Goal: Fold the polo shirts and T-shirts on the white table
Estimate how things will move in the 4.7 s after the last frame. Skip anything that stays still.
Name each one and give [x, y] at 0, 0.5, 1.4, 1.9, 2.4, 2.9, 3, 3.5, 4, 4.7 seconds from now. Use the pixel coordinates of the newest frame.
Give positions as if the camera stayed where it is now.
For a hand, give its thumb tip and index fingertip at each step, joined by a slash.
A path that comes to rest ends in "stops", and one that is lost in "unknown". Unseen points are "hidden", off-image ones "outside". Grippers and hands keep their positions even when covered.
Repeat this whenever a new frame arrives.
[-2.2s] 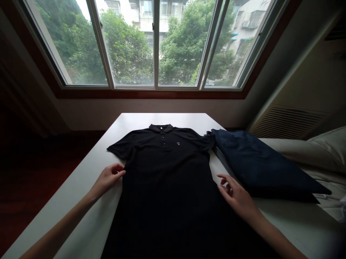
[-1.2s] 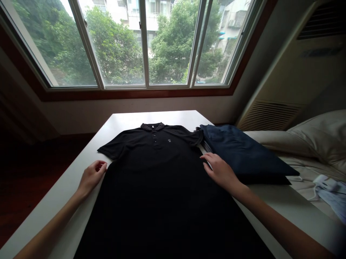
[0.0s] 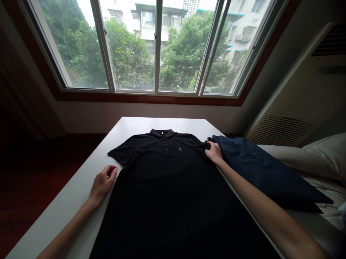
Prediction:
black polo shirt: [167, 193] [167, 186] [164, 181] [163, 182] [164, 182] [166, 183] [167, 184] [168, 186] [167, 187] [166, 189]
left hand: [118, 169]/[118, 171] [138, 146]/[135, 142] [141, 143]/[137, 139] [114, 147]/[105, 149] [125, 130]/[121, 130] [149, 160]/[147, 152] [147, 159]/[146, 151] [155, 156]/[152, 151] [152, 155]/[150, 152] [152, 155]/[151, 152]
right hand: [208, 149]/[208, 142] [181, 142]/[182, 137] [171, 140]/[174, 137] [178, 150]/[176, 145] [210, 178]/[207, 169] [210, 177]/[207, 170] [211, 178]/[207, 170] [209, 149]/[210, 149] [198, 139]/[198, 136] [189, 158]/[187, 150]

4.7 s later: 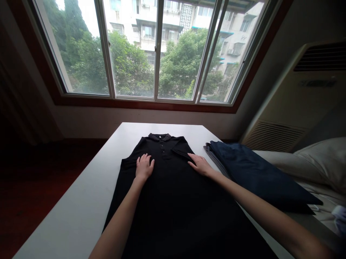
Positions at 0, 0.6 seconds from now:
right hand: [190, 162]/[187, 155] [206, 168]/[206, 162]

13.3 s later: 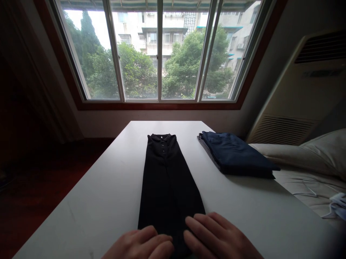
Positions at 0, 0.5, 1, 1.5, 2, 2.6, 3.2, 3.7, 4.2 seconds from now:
black polo shirt: hidden hidden [168, 186] [170, 173] [164, 166] [166, 172] [162, 171] [164, 167] [208, 145]

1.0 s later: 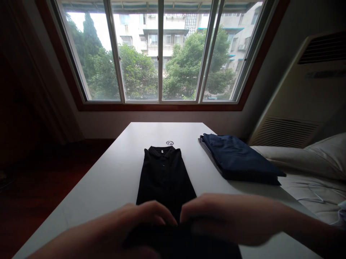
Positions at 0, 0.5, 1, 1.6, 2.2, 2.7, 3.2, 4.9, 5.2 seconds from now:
black polo shirt: [167, 198] [169, 180] [164, 171] [166, 178] [162, 176] [163, 172] [208, 150] [235, 153] [235, 153]
right hand: [197, 231]/[185, 239] [166, 158]/[164, 161] [161, 137]/[159, 139] [164, 147]/[164, 144] [178, 151]/[182, 151] [179, 155]/[180, 151] [230, 134]/[229, 126] [238, 156]/[239, 151] [239, 157]/[241, 153]

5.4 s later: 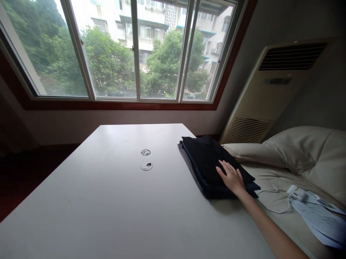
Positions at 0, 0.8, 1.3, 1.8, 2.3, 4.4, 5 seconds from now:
black polo shirt: [214, 161] [211, 163] [211, 163] [211, 163] [216, 163] hidden [12, 210]
stack of folded navy and grey clothes: [214, 184] [214, 184] [214, 184] [214, 184] [217, 180] hidden [37, 232]
right hand: [218, 168]/[219, 161] [220, 172]/[220, 163] [152, 191]/[152, 176] [154, 191]/[154, 176] [195, 180]/[193, 165] unknown

